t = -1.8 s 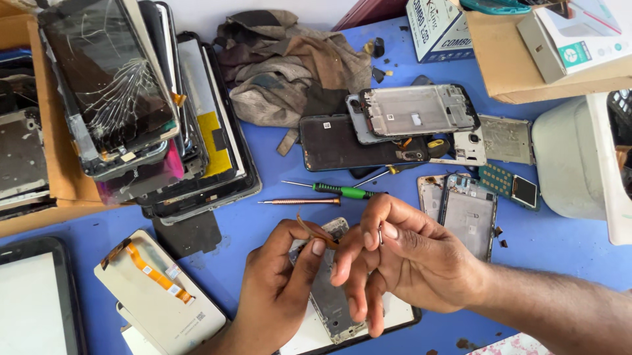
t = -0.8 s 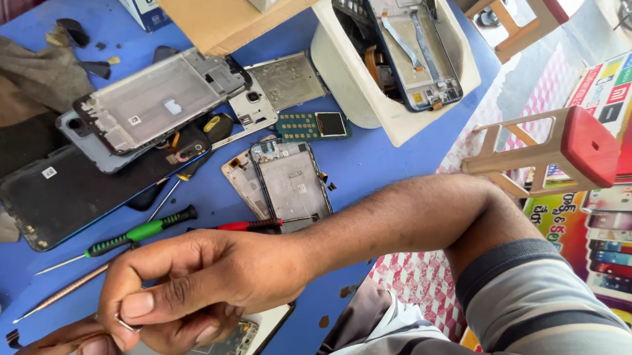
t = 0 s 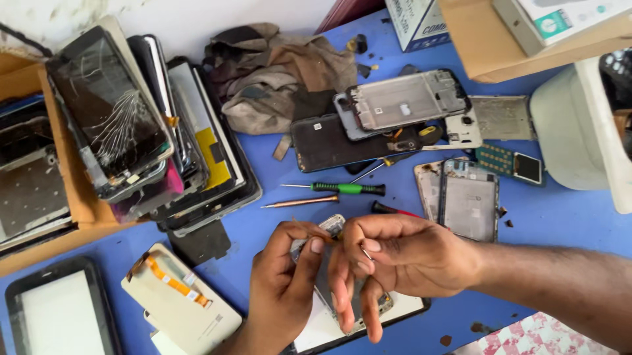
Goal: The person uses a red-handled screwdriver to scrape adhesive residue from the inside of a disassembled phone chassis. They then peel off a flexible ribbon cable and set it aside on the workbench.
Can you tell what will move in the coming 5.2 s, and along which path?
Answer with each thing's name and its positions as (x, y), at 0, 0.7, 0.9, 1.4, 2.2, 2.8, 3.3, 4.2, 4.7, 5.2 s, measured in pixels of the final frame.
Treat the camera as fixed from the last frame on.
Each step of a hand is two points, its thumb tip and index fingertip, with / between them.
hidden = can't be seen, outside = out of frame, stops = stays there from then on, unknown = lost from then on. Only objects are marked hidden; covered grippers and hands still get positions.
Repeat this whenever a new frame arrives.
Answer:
silver phone chassis with orange ribbon cable: (338, 279) (338, 276) (337, 279) (330, 270) (327, 265) (326, 263) (328, 263) (321, 263) stops
small thin metal scraper blade: (366, 253) (351, 271) (338, 265) (330, 250) hidden hidden hidden (330, 258) (329, 258) (331, 264)
left hand: (315, 241)/(317, 238) (320, 241)/(323, 239) (317, 240)/(320, 238) (315, 236)/(307, 221) (308, 236)/(299, 210) (306, 236)/(295, 204) (308, 235)/(297, 221) (304, 234)/(285, 198) stops
right hand: (366, 234)/(370, 269) (357, 260)/(348, 254) (353, 256)/(342, 254) (345, 240)/(327, 238) (342, 237)/(325, 239) (345, 244)/(329, 242) (351, 241)/(330, 240) (337, 255)/(331, 241) (333, 258)/(329, 240) (335, 264)/(334, 246)

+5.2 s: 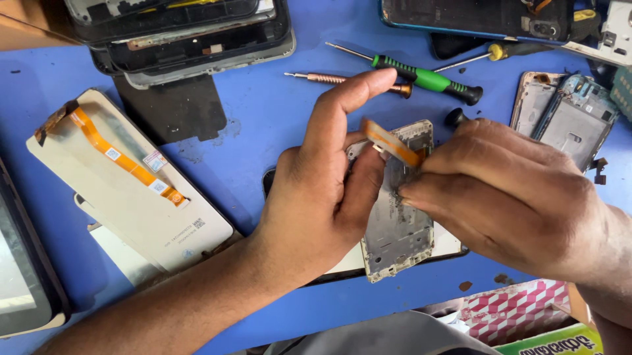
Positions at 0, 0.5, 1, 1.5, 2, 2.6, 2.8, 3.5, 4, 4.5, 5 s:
silver phone chassis with orange ribbon cable: (394, 203) (386, 211) (377, 204) (392, 219) (400, 214) (390, 210) (380, 210) (386, 196) (395, 198) (400, 198) (401, 200)
small thin metal scraper blade: (402, 201) hidden hidden hidden (503, 151) hidden hidden hidden hidden hidden hidden
left hand: (377, 152)/(372, 79) (375, 145)/(369, 82) (373, 139)/(365, 79) (388, 146)/(384, 102) (388, 153)/(395, 130) (378, 141)/(386, 107) (379, 139)/(383, 104) (396, 137)/(403, 110) (397, 147)/(409, 114) (407, 146)/(418, 110) (406, 147)/(413, 114)
right hand: (406, 203)/(422, 180) (414, 205)/(419, 186) (410, 214)/(412, 202) (507, 149)/(497, 132) (518, 146)/(530, 128) (471, 191)/(470, 188) (424, 190)/(427, 181) (411, 172)/(414, 161) (416, 184)/(419, 170) (423, 183)/(419, 174) (424, 188)/(431, 173)

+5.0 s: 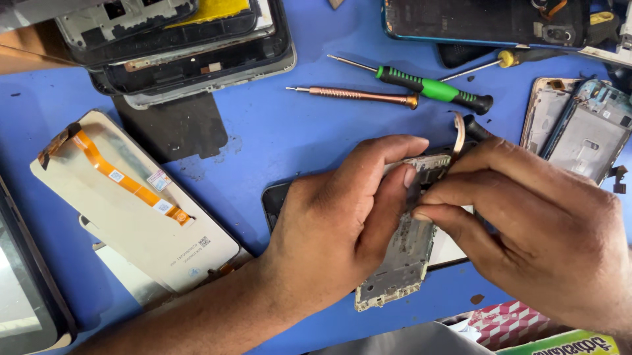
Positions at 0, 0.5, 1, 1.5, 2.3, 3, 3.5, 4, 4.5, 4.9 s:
silver phone chassis with orange ribbon cable: (402, 233) (405, 235) (405, 235) (397, 240) (392, 243) stops
left hand: (407, 176)/(414, 143) (411, 180)/(420, 154) (409, 179)/(418, 153) (403, 184)/(412, 159) (400, 187)/(409, 161) stops
right hand: (428, 214)/(436, 198) (428, 214)/(439, 200) (432, 220)/(435, 206) (430, 227)/(428, 210) (426, 225)/(427, 207) (430, 234)/(424, 212) (429, 225)/(432, 206) (424, 237)/(425, 217) (421, 238)/(419, 219) (420, 233)/(424, 215)

